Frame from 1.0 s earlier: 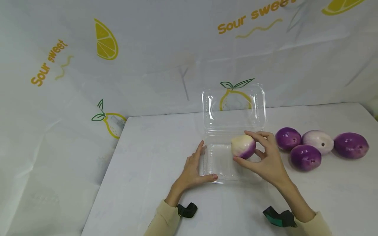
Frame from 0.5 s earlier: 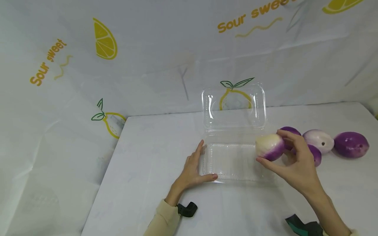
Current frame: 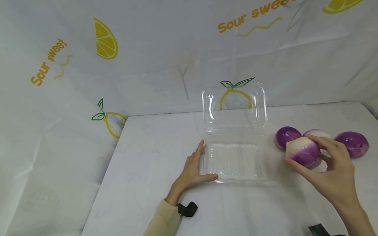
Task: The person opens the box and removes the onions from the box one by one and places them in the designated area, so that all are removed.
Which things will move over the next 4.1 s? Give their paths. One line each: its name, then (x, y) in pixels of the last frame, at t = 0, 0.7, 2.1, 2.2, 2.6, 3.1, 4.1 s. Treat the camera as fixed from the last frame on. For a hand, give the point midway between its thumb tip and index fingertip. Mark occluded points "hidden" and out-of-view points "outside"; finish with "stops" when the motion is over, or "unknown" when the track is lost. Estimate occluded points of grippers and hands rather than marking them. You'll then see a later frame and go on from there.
purple and white onion: (303, 151) (344, 156) (347, 162) (347, 162) (345, 162) (343, 162) (341, 161)
right hand: (305, 153) (345, 148) (349, 154) (348, 155) stops

